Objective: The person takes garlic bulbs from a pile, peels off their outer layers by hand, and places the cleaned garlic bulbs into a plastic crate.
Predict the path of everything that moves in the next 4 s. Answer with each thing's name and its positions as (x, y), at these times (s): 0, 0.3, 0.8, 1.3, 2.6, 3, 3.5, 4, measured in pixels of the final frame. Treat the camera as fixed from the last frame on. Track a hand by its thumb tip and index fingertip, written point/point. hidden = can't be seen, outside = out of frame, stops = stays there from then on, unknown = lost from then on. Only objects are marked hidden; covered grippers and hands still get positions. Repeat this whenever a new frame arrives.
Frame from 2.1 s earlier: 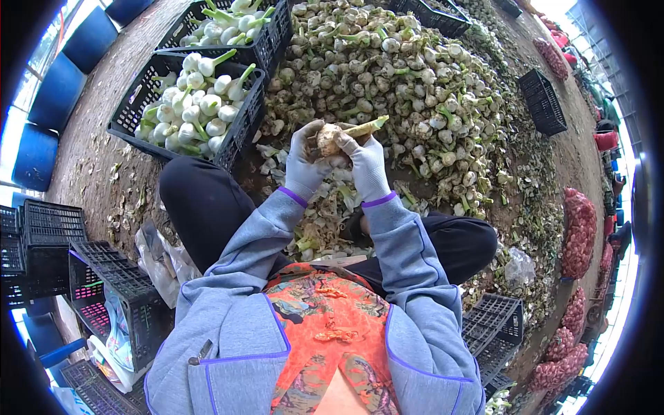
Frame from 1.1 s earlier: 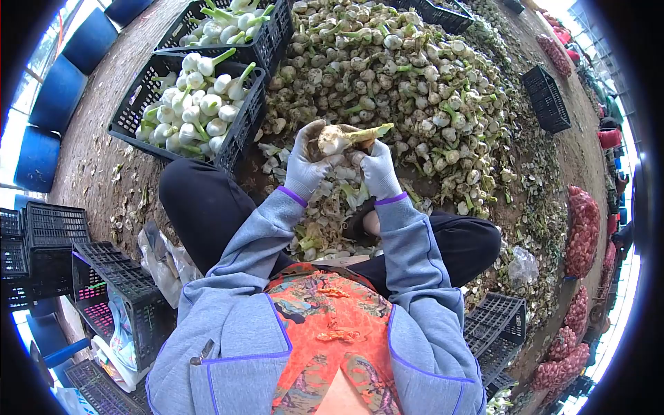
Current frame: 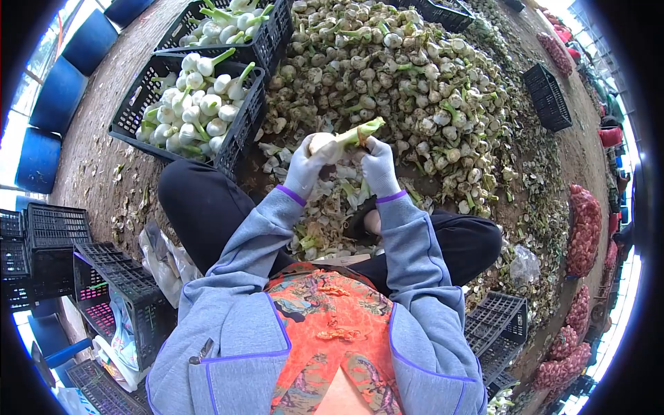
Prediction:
large garlic bulb with green stem: (324, 145) (327, 142) (338, 155) (325, 156) (326, 152) (332, 153) (326, 154) (324, 153)
left hand: (329, 140)/(329, 136) (340, 146)/(324, 124) (343, 173)/(345, 129) (340, 176)/(331, 133) (330, 148)/(329, 138) (322, 143)/(335, 134) (326, 145)/(332, 132) (325, 136)/(328, 131)
right hand: (350, 151)/(346, 138) (355, 142)/(352, 132) (365, 152)/(366, 141) (342, 155)/(339, 143) (352, 144)/(353, 144) (360, 142)/(362, 144) (345, 146)/(340, 142) (342, 148)/(342, 145)

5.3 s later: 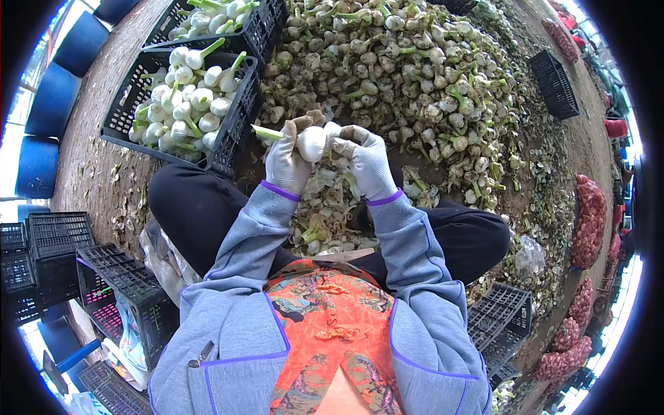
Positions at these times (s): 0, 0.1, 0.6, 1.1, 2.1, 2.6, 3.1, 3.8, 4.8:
large garlic bulb with green stem: (312, 143) (314, 143) (316, 142) (295, 142) (186, 96) stops
small garlic bulb with thin stem: hidden hidden hidden hidden hidden hidden hidden (319, 123) (331, 135)
left hand: (284, 122)/(307, 119) (288, 123)/(310, 120) (288, 120)/(306, 122) (277, 126)/(291, 122) (215, 109)/(238, 96) (279, 112)/(293, 108) (289, 126)/(297, 120) (312, 128)/(309, 113) (336, 155)/(322, 123)
right hand: (334, 140)/(333, 131) (334, 139)/(332, 133) (340, 137)/(339, 132) (329, 189)/(327, 186) (359, 145)/(363, 139) (385, 143)/(391, 129) (391, 157)/(395, 151) (329, 133)/(329, 121) (351, 138)/(344, 122)

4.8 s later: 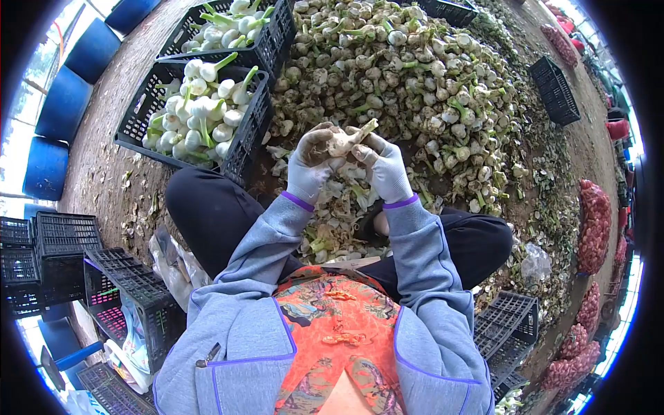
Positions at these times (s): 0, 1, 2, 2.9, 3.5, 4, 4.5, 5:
small garlic bulb with thin stem: (338, 144) (330, 148) (328, 150) (328, 154) (340, 145) (329, 148) (330, 150) (340, 152)
left hand: (343, 162)/(330, 133) (336, 152)/(330, 129) (346, 166)/(331, 124) (341, 159)/(331, 137) (332, 155)/(335, 142) (312, 150)/(318, 130) (325, 146)/(324, 132) (327, 154)/(325, 138)
right hand: (357, 147)/(350, 132) (352, 152)/(352, 141) (359, 160)/(362, 144) (350, 150)/(354, 149) (363, 144)/(366, 143) (374, 139)/(370, 136) (350, 149)/(349, 145) (384, 137)/(381, 133)

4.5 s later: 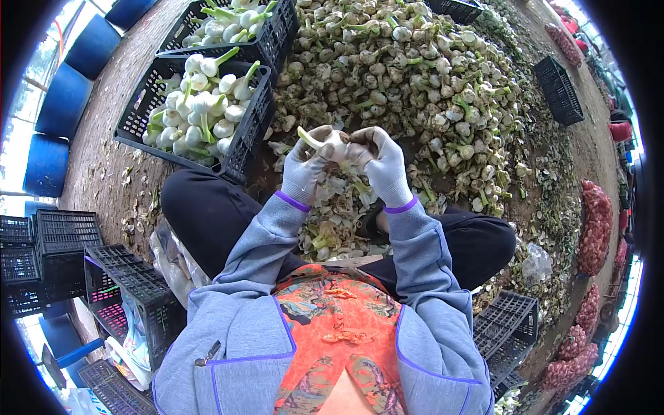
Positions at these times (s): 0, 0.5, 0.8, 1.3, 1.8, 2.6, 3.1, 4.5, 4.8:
small garlic bulb with thin stem: (334, 147) (344, 150) (336, 142) (348, 150) (347, 152) (343, 153) (337, 150) (333, 146) (337, 152)
left hand: (329, 144)/(328, 129) (331, 152)/(329, 136) (332, 147)/(329, 132) (332, 151)/(333, 139) (335, 154)/(335, 142) (332, 150)/(335, 133) (343, 156)/(338, 142) (335, 151)/(334, 143) (336, 151)/(334, 143)
right hand: (354, 147)/(354, 143) (388, 135)/(385, 131) (354, 143)/(351, 128) (363, 137)/(362, 125) (369, 138)/(370, 135) (375, 133)/(370, 127) (351, 147)/(356, 133) (351, 151)/(350, 149) (358, 150)/(362, 148)

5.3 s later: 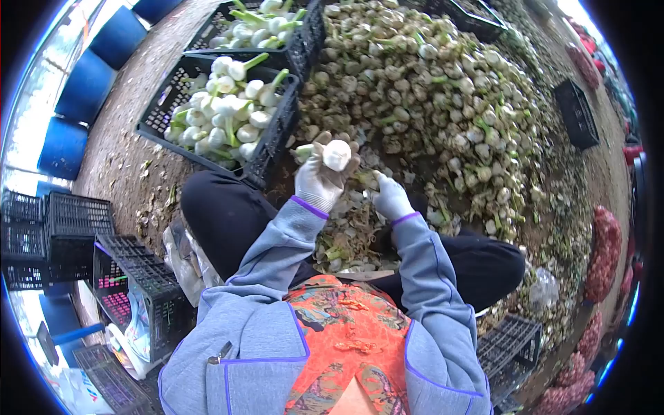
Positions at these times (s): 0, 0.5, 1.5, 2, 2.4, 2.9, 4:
small garlic bulb with thin stem: (336, 155) (228, 71) hidden hidden hidden hidden hidden
garlic bulb with brownish skin and stem: hidden hidden hidden (347, 136) (340, 145) (343, 156) (348, 164)
left hand: (313, 143)/(326, 135) (195, 111)/(224, 89) (332, 148)/(333, 142) (338, 141)/(334, 139) (355, 160)/(332, 131) (359, 171)/(337, 136) (367, 172)/(348, 144)
right hand: (370, 190)/(375, 176) (410, 164)/(416, 160) (390, 142)/(400, 144) (361, 136)/(356, 126) (350, 135)/(353, 131) (362, 148)/(362, 138) (371, 170)/(370, 159)

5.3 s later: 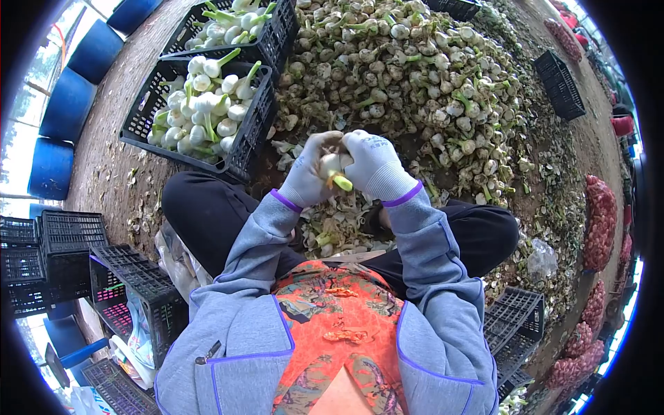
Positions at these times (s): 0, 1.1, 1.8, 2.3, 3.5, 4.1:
garlic bulb with brownish skin and stem: (332, 166) (316, 153) hidden hidden hidden hidden
round garlic bulb with short green stem: hidden hidden (376, 115) (314, 120) (321, 138) (333, 143)
left hand: (353, 187)/(341, 137) (296, 137)/(308, 138) (306, 118)/(309, 114) (331, 128)/(310, 102) (330, 142)/(315, 119) (326, 152)/(329, 125)
right hand: (347, 160)/(349, 154) (365, 160)/(369, 155) (371, 113)/(373, 114) (335, 114)/(331, 110) (348, 142)/(347, 130) (381, 128)/(380, 123)

